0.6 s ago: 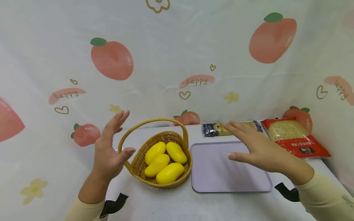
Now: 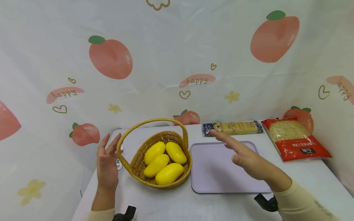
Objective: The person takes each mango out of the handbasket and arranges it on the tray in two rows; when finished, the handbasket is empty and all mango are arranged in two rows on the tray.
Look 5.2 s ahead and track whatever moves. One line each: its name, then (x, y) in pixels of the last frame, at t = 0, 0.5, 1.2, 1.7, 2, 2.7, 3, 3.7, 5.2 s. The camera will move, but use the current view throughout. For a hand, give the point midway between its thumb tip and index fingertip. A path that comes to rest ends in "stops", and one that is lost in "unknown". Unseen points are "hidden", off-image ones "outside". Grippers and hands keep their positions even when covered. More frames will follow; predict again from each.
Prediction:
yellow mango: (169, 174) (169, 174) (169, 174) (169, 174) (169, 174) (166, 176) (166, 175) (169, 166) (209, 149)
left hand: (104, 143) (121, 156) (135, 160) (138, 163) stops
right hand: (218, 142) (206, 145) (181, 146) (164, 151) (159, 166) (158, 174) (159, 173) (164, 163) (208, 148)

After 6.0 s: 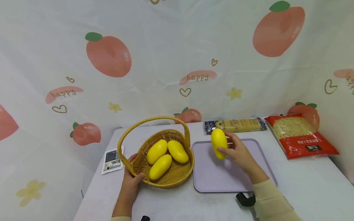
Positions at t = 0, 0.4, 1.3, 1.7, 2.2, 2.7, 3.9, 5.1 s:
right hand: (219, 141) (218, 147) (220, 148) (219, 147) (221, 142) (226, 133) (219, 139) (172, 151)

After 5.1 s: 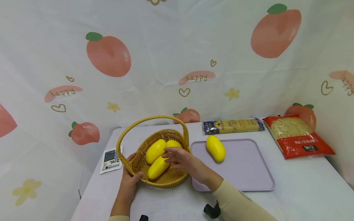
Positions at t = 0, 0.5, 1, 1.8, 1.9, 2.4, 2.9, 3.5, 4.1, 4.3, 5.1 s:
yellow mango: (159, 167) (159, 167) (154, 173) (152, 174) (152, 174) (152, 174) (153, 174) (155, 173) (161, 175) (161, 174) (177, 166)
right hand: (170, 151) (155, 156) (151, 174) (150, 175) (150, 174) (150, 173) (150, 174) (153, 174) (158, 176) (157, 175) (173, 166)

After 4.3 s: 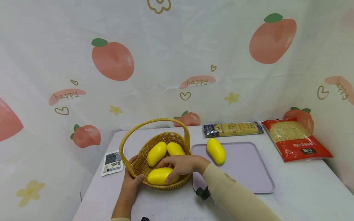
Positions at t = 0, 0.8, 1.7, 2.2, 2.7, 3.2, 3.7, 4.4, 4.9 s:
yellow mango: (162, 176) (178, 168) (213, 152) (231, 140) (238, 144) (239, 148) (237, 148) stops
right hand: (159, 176) (175, 167) (212, 151) (230, 138) (236, 141) (237, 147) stops

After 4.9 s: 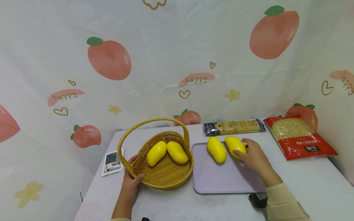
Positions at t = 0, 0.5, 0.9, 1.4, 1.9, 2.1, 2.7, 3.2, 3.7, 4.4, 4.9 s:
yellow mango: (178, 152) (178, 152) (178, 152) (178, 152) (178, 152) (178, 152) (178, 152) (178, 152) (175, 152) (170, 160) (167, 168)
right hand: (238, 147) (240, 139) (240, 133) (232, 135) (218, 146) (210, 149) (183, 155) (168, 154) (161, 153) (162, 158) (160, 168)

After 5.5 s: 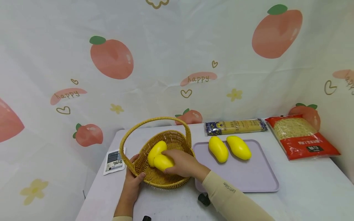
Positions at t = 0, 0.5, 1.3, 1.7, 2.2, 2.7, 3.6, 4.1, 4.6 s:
yellow mango: (166, 164) (167, 159) (182, 161) (196, 168) (214, 170) (221, 175) (223, 177) stops
right hand: (161, 163) (161, 158) (178, 159) (193, 166) (211, 168) (218, 173) (222, 175) (224, 174) (225, 168)

